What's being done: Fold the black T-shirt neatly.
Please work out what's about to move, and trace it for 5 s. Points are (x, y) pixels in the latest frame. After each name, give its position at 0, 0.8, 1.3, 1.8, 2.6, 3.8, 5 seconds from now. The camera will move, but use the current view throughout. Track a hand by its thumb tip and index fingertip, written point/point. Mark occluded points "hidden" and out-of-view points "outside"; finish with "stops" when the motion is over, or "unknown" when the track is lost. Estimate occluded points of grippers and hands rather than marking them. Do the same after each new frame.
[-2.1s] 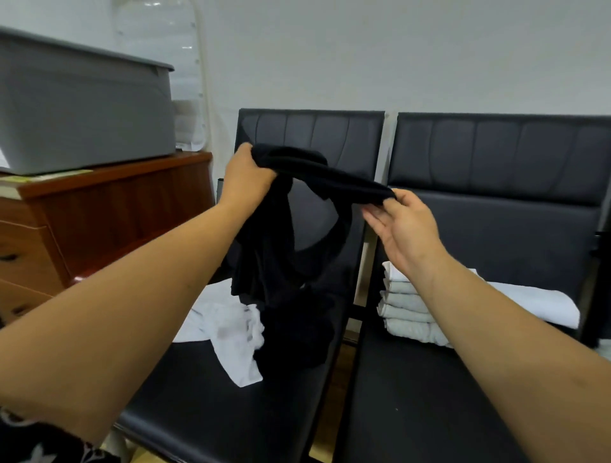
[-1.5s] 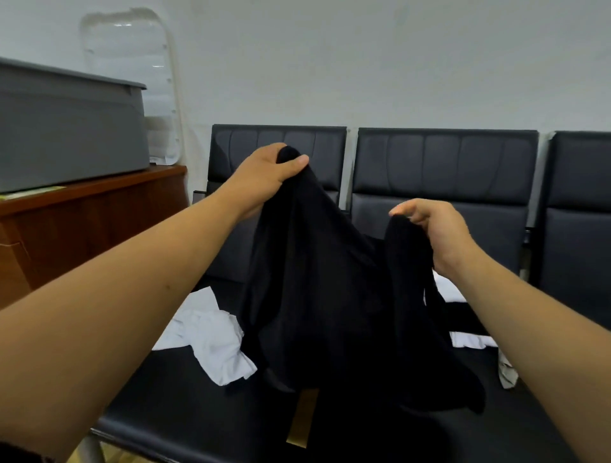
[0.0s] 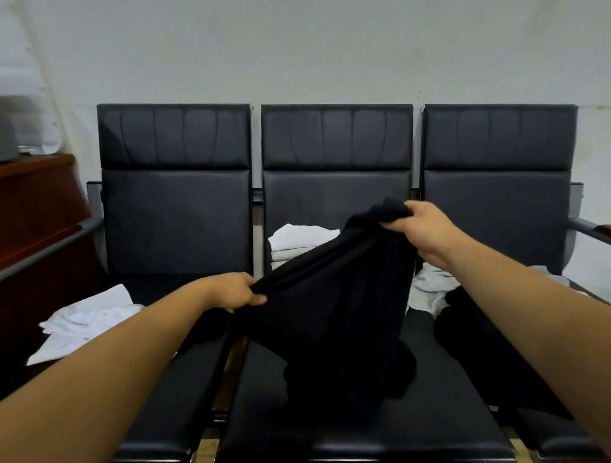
black T-shirt: (339, 301) (333, 192) (327, 306) (332, 368) (331, 374) (317, 321) (335, 256)
left hand: (266, 300)/(268, 303) (231, 73)/(238, 55) (243, 229)/(251, 234) (267, 338)/(266, 340) (265, 324)/(258, 323) (245, 232)/(253, 229) (238, 164)/(231, 151)
right hand: (379, 225)/(381, 220) (446, 95)/(442, 83) (429, 235)/(409, 224) (404, 326)/(409, 332) (380, 323)/(391, 325) (422, 239)/(414, 241) (430, 170)/(436, 166)

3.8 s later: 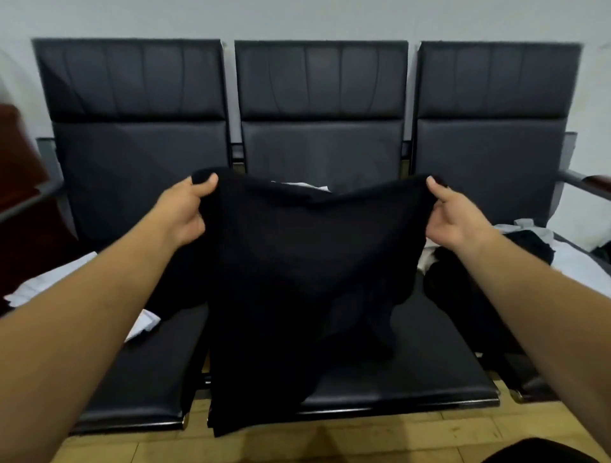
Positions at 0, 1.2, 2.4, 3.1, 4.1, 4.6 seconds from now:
black T-shirt: (305, 277) (323, 208) (321, 317) (317, 315) (313, 314) (305, 317)
left hand: (221, 183)/(230, 180) (206, 101)/(196, 84) (211, 298)/(205, 298) (243, 283)/(228, 285) (238, 289)/(234, 283) (319, 277)/(305, 270)
right hand: (418, 187)/(407, 190) (428, 109)/(435, 105) (437, 291)/(439, 292) (382, 280)/(390, 272) (305, 326)/(303, 305) (335, 269)/(311, 292)

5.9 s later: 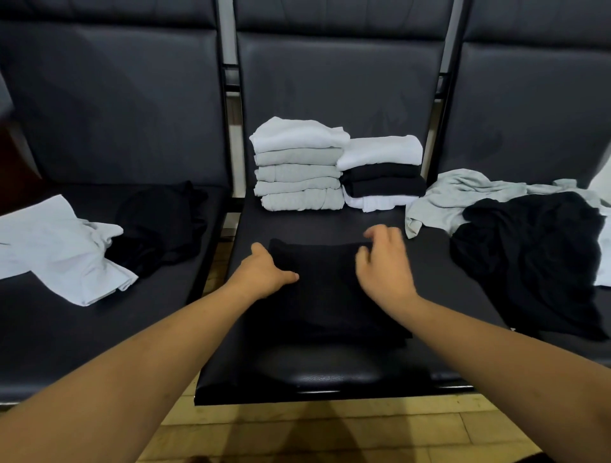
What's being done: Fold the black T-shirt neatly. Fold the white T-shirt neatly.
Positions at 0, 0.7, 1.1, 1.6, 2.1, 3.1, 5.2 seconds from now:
black T-shirt: (327, 288) (336, 298) (328, 283) (311, 240) (360, 195) (383, 132) (383, 132)
white T-shirt: (59, 250) (59, 250) (59, 250) (59, 250) (59, 250) hidden (255, 270)
left hand: (299, 274)/(263, 255) (304, 236)/(303, 243) (316, 234)/(327, 255) (296, 216)/(311, 219) (328, 185)/(318, 182) (351, 141)/(348, 143) (256, 196)/(266, 187)
right hand: (365, 251)/(366, 239) (325, 256)/(312, 269) (336, 258)/(314, 258) (326, 248)/(316, 249) (388, 192)/(381, 194) (432, 110)/(427, 123) (291, 185)/(274, 190)

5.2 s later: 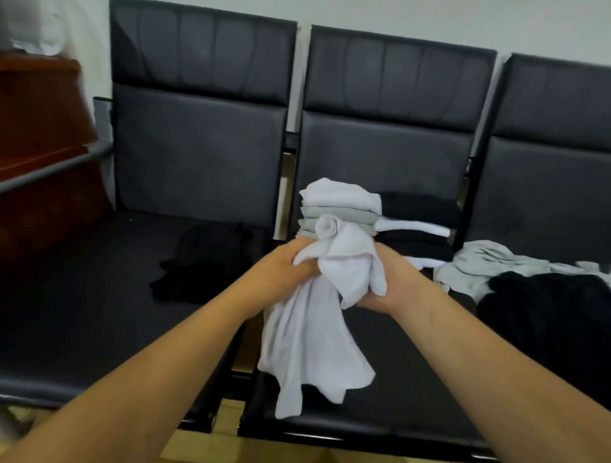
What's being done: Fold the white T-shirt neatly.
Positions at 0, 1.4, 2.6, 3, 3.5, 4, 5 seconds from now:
white T-shirt: (323, 315) (326, 339) (409, 216) (389, 258) (404, 284) (417, 271) (383, 270)
left hand: (332, 253)/(336, 246) (343, 323)/(338, 312) (332, 146)/(331, 141) (290, 209)/(281, 214) (352, 189)/(361, 191) (405, 252)/(381, 265) (281, 165)/(281, 178)
right hand: (353, 246)/(342, 249) (396, 269)/(387, 273) (528, 133)/(523, 119) (546, 167)/(535, 156) (473, 178)/(468, 170) (427, 165)/(414, 172) (505, 232)/(497, 220)

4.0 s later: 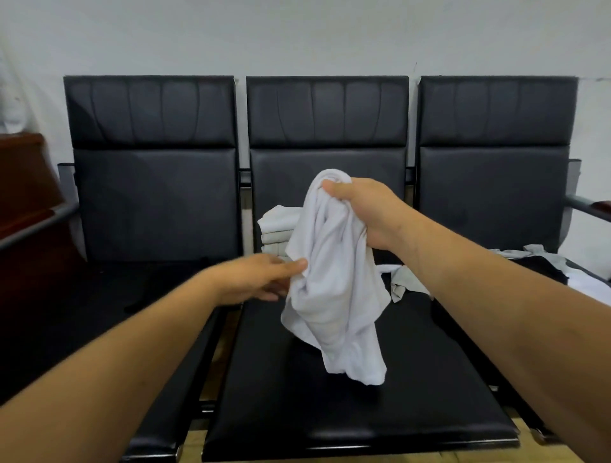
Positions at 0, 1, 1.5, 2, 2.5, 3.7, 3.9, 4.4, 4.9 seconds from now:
white T-shirt: (336, 277) (320, 281) (320, 238) (338, 210) (326, 265) (318, 363) (316, 363) (313, 366) (309, 367)
left hand: (312, 262)/(309, 276) (211, 203)/(217, 214) (233, 163)/(238, 161) (225, 119)/(226, 120) (227, 177)/(233, 176) (241, 370)/(239, 382) (248, 377)/(242, 387) (270, 330)/(272, 319) (277, 336)/(276, 331)
right hand: (323, 186)/(318, 193) (419, 230)/(412, 221) (423, 175)/(422, 163) (449, 128)/(446, 115) (420, 199)/(415, 189) (415, 371)/(417, 370) (392, 341)/(409, 343) (278, 342)/(274, 289) (287, 331)/(300, 336)

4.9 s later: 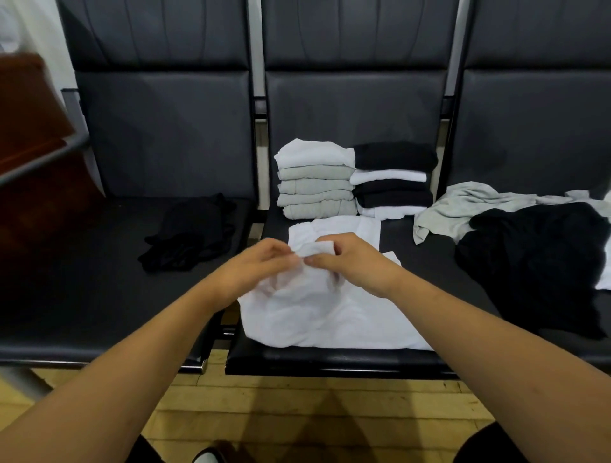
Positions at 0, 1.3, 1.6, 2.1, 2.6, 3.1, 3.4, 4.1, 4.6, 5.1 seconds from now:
white T-shirt: (329, 296) (335, 245) (333, 246) (337, 225) (334, 192) (344, 288) (344, 281) (341, 284) (341, 279) (339, 271)
left hand: (298, 266)/(296, 261) (284, 226)/(265, 221) (286, 298)/(288, 271) (246, 232)/(259, 231) (222, 112)/(242, 111) (263, 209)/(255, 212) (310, 323)/(310, 295) (295, 327)/(303, 323) (266, 325)/(307, 312) (262, 286)/(263, 292)
right hand: (307, 261)/(321, 267) (380, 223)/(397, 208) (365, 302)/(365, 280) (425, 243)/(419, 241) (481, 121)/(480, 125) (411, 220)/(425, 219) (377, 281)/(393, 284) (424, 344)/(393, 322) (426, 308)/(423, 312) (436, 287)/(427, 287)

